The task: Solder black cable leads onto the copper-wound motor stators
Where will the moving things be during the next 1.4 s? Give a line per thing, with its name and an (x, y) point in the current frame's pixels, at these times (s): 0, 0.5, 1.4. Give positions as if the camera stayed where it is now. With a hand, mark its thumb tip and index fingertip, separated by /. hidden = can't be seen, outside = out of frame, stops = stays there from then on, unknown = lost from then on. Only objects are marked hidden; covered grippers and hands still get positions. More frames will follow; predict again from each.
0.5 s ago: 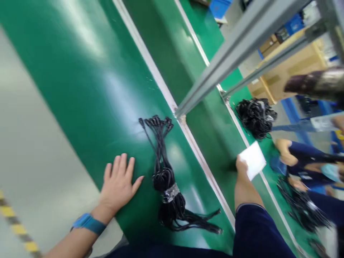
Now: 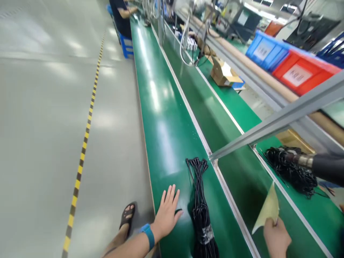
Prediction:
printed paper forms: (268, 208) (10, 161) outside
right hand: (272, 214)/(264, 221) (125, 180)/(121, 180) (106, 19)/(108, 22)

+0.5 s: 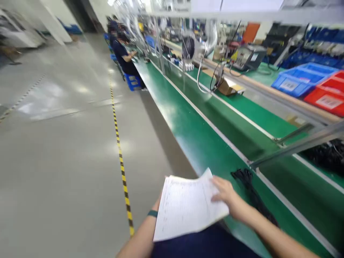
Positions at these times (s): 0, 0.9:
printed paper forms: (188, 206) (130, 68)
right hand: (211, 203)/(209, 204) (148, 82)/(148, 83)

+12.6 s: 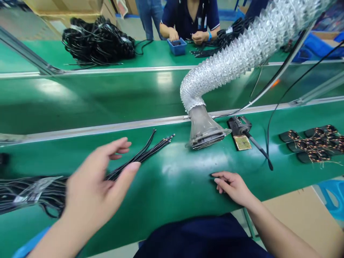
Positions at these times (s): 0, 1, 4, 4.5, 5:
bundle of black cables: (38, 193) (19, 212) hidden outside (108, 212)
clear plastic wrap strip: (35, 191) (6, 212) hidden outside (129, 211)
left hand: (135, 168)/(120, 141) (117, 179)/(124, 173) unknown
right hand: (215, 179)/(211, 177) (210, 179)/(212, 173) (76, 249)/(91, 251) unknown

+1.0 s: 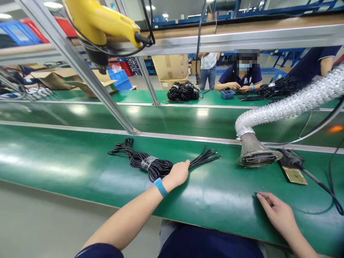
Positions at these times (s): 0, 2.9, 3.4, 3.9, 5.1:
bundle of black cables: (150, 165) outside (217, 194) (205, 177) (198, 183)
clear plastic wrap strip: (148, 163) outside (228, 202) (207, 182) (210, 216)
right hand: (258, 196)/(257, 195) (174, 194)/(180, 200) (194, 256)/(193, 237) (192, 204)/(183, 205) (207, 205)/(213, 210)

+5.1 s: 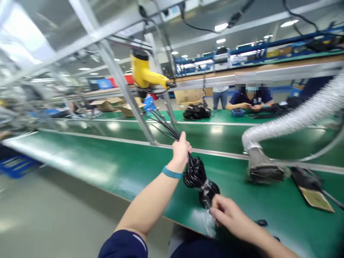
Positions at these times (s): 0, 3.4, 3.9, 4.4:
bundle of black cables: (200, 181) (153, 162) (176, 160) (176, 160)
clear plastic wrap strip: (209, 211) (220, 190) hidden hidden
left hand: (184, 127)/(183, 142) (185, 161)/(186, 160) unknown
right hand: (209, 206)/(215, 212) (238, 208)/(237, 206) (231, 204)/(236, 209) (205, 212)/(206, 202)

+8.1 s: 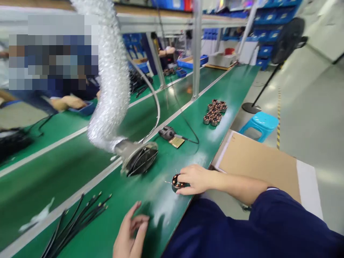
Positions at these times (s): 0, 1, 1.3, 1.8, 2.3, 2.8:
copper-wound motor stator: (180, 183) (164, 206) (164, 206) (163, 206) (165, 203) (168, 200)
left hand: (148, 217)/(141, 201) (145, 218)/(149, 225) (158, 222)/(159, 233) (132, 234)/(138, 243) outside outside
right hand: (176, 195)/(179, 184) (165, 220)/(155, 203) (165, 216)/(151, 203) (163, 223)/(150, 210) (162, 219)/(154, 207) (165, 213)/(158, 204)

